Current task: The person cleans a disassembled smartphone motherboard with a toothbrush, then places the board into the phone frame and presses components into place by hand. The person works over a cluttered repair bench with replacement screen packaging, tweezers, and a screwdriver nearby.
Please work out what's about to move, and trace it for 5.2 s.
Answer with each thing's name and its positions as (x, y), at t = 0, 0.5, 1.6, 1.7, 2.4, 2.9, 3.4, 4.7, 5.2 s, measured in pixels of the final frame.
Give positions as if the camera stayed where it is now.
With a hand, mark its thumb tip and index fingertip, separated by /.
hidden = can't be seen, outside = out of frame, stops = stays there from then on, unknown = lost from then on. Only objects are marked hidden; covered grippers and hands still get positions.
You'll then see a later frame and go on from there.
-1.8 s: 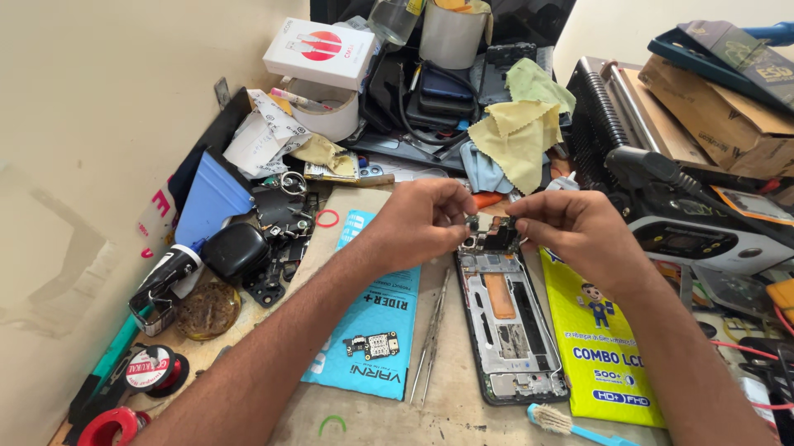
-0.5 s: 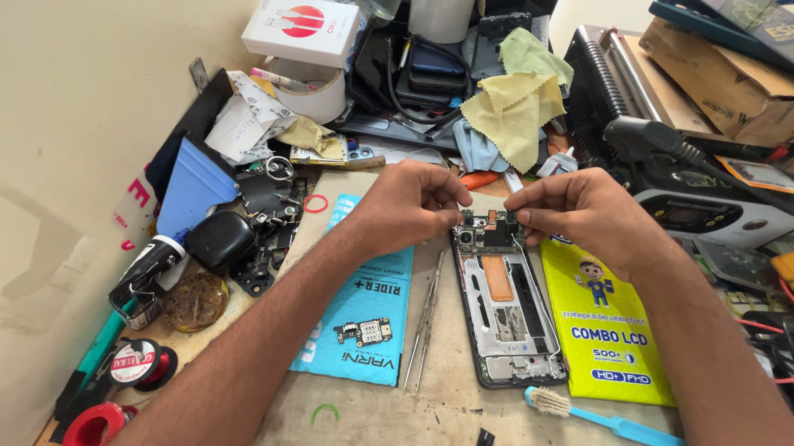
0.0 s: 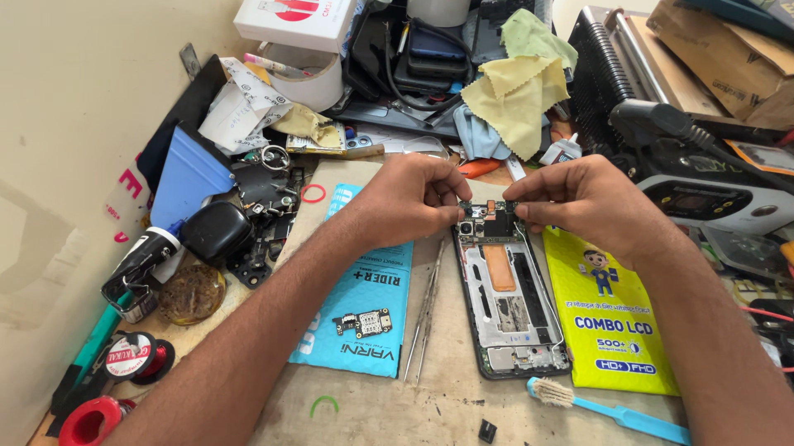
open smartphone frame: (511, 295) (511, 295) (511, 295) (511, 295) (511, 295) (511, 295) (511, 295) (510, 293) (513, 261)
metal tweezers: (424, 312) (424, 312) (424, 312) (424, 312) (424, 312) (424, 312) (424, 312) (424, 312) (380, 277)
left hand: (459, 216)/(463, 204) (458, 218)/(460, 203) (455, 219)/(452, 204) (457, 220)/(453, 204) (458, 219)/(455, 206) (456, 217)/(456, 207) (452, 215)/(455, 208) (447, 186)/(462, 174) (448, 293)/(448, 278)
right hand: (523, 214)/(507, 198) (516, 223)/(501, 201) (513, 221)/(498, 201) (512, 221)/(499, 200) (511, 220)/(497, 198) (503, 240)/(494, 205) (491, 241)/(489, 206) (462, 305)/(513, 201) (478, 268)/(521, 169)

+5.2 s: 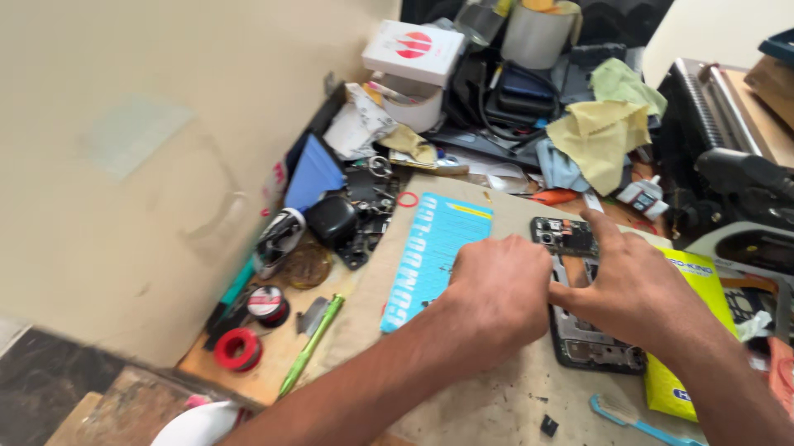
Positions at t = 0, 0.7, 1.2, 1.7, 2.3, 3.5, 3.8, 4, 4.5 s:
smartphone motherboard: (562, 237) (515, 289) (523, 342) (526, 351) (528, 350) (534, 353) (538, 354) (536, 353) (549, 365)
open smartphone frame: (583, 292) (574, 337) (596, 365) (596, 374) (595, 370) (599, 371) (603, 374) (601, 374) (618, 392)
metal tweezers: (463, 282) (416, 229) (376, 241) stops
left hand: (519, 309)/(519, 297) (419, 258)/(401, 240) (497, 408)/(495, 370) (496, 396)/(492, 377) (498, 392)/(494, 383) (506, 391)/(499, 388) stops
right hand: (548, 293)/(602, 205) (558, 372)/(526, 247) (580, 425)/(538, 318) (554, 419)/(532, 307) (534, 408)/(522, 305) (552, 414)/(527, 313) (555, 414)/(537, 315) (547, 409)/(526, 310) (605, 366)/(574, 320)

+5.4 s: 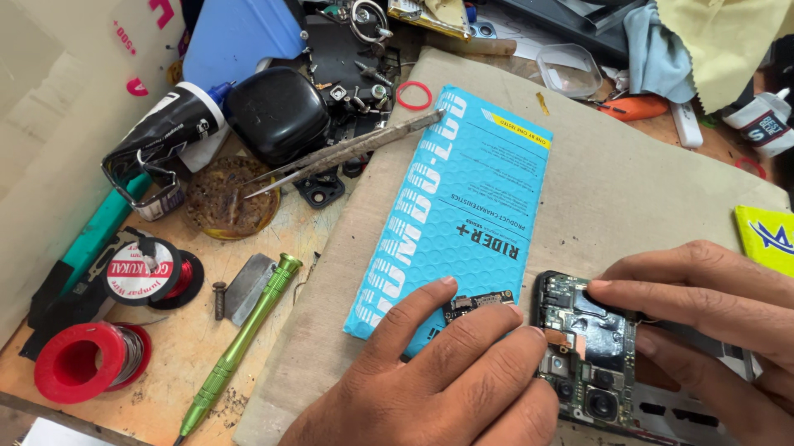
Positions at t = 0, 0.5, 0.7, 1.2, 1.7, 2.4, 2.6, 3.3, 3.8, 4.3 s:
smartphone motherboard: (589, 351) (587, 353) (586, 352) (553, 319) (538, 308) (530, 313) (529, 314) (521, 313) (517, 311) (526, 314)
open smartphone frame: (664, 375) (661, 377) (661, 379) (644, 372) (627, 362) (615, 353) (615, 352) (613, 362) stops
left hand: (546, 407)/(531, 394) (541, 408)/(529, 396) (541, 410)/(527, 398) (545, 434)/(556, 406) (529, 400)/(574, 365) (513, 399)/(575, 370) (516, 401)/(571, 368) (505, 401)/(562, 364) (500, 396)/(558, 364) (499, 396)/(562, 363)
right hand: (641, 334)/(597, 290) (628, 339)/(587, 286) (632, 355)/(589, 291) (603, 366)/(555, 286) (572, 346)/(590, 294) (594, 385)/(557, 358) (594, 385)/(558, 358) (567, 297)/(552, 262) (581, 285)/(575, 266) (566, 371)/(576, 258)

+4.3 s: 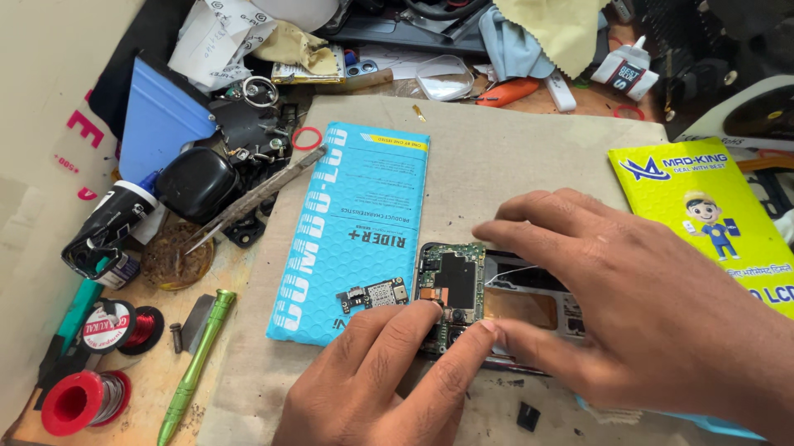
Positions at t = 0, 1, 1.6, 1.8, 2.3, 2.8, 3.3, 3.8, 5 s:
smartphone motherboard: (452, 292) (449, 291) (445, 288) (445, 289) (448, 291) (447, 294) (464, 290) (453, 271) (427, 275)
open smartphone frame: (533, 313) (530, 313) (533, 316) (533, 317) (532, 316) (532, 319) (537, 321) (526, 317) (508, 306)
left hand: (444, 370)/(477, 326) (444, 361)/(475, 322) (444, 357)/(468, 320) (443, 361)/(469, 320) (444, 367)/(473, 327) (463, 374)/(476, 332) (487, 319)/(449, 263) (467, 296)/(423, 284) (456, 284)/(419, 264)
right hand: (499, 335)/(492, 233) (497, 323)/(488, 233) (489, 327)/(484, 250) (493, 331)/(485, 251) (505, 328)/(500, 289) (505, 317)/(504, 254) (528, 290)/(508, 246) (519, 265)/(478, 249) (473, 305)/(464, 238)

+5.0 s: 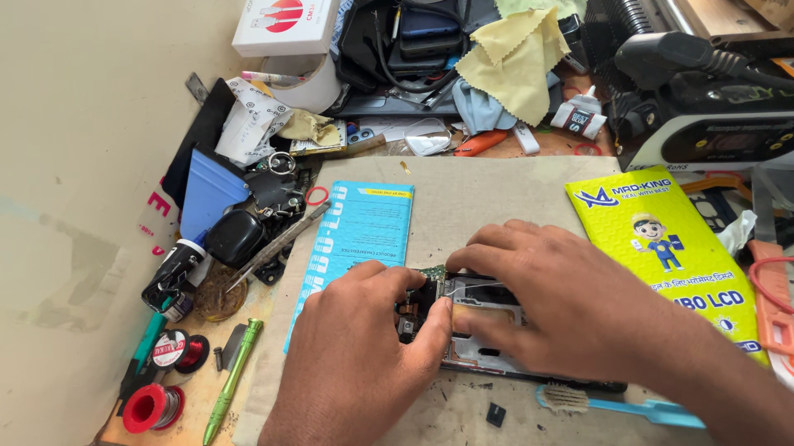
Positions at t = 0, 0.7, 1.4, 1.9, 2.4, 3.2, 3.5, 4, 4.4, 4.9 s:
smartphone motherboard: (423, 301) (416, 304) (428, 311) (416, 313) (418, 316) (415, 314) (423, 318) (423, 316) (416, 316) (416, 315)
open smartphone frame: (496, 326) (470, 323) (485, 339) (478, 332) (495, 333) (491, 332) (497, 332) (496, 332) stops
left hand: (446, 308)/(418, 293) (440, 307)/(414, 287) (445, 323)/(431, 284) (438, 314)/(423, 281) (442, 315)/(423, 288) stops
right hand: (465, 326)/(456, 268) (452, 338)/(460, 278) (471, 322)/(461, 281) (478, 306)/(465, 275) (478, 278)/(482, 262) (500, 371)/(448, 348) (503, 390)/(437, 354) (511, 384)/(453, 358) (495, 352)/(449, 314) (467, 367)/(461, 282)

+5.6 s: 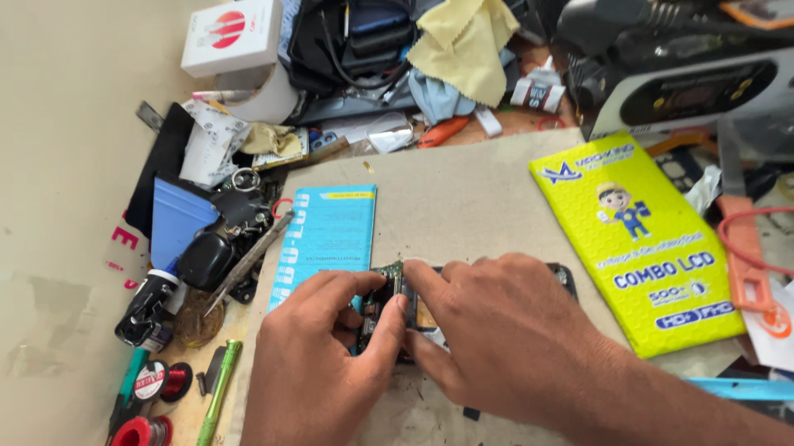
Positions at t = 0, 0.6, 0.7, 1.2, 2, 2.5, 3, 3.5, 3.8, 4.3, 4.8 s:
smartphone motherboard: (383, 304) (402, 303) (403, 303) (402, 307) (426, 303) (436, 308) (427, 301) (438, 307) (419, 303) (436, 293) (428, 285)
open smartphone frame: (459, 313) (457, 309) (457, 309) (459, 309) (482, 313) (492, 314) (486, 313) (495, 316) (483, 317) (498, 314) (492, 311)
left hand: (399, 307)/(379, 281) (417, 312)/(391, 278) (421, 310)/(393, 279) (412, 350)/(399, 302) (440, 368)/(415, 315) (445, 376)/(411, 328) (445, 374)/(425, 311) (457, 376)/(448, 328) (454, 373)/(426, 325) (454, 311)/(367, 225) (436, 310)/(382, 257)
right hand: (417, 343)/(430, 289) (444, 322)/(439, 260) (443, 325)/(440, 262) (442, 331)/(440, 260) (512, 316)/(458, 306) (561, 325)/(481, 319) (521, 332)/(465, 318) (536, 325)/(475, 312) (508, 301)/(465, 283) (462, 299)/(430, 264) (457, 279)/(425, 252)

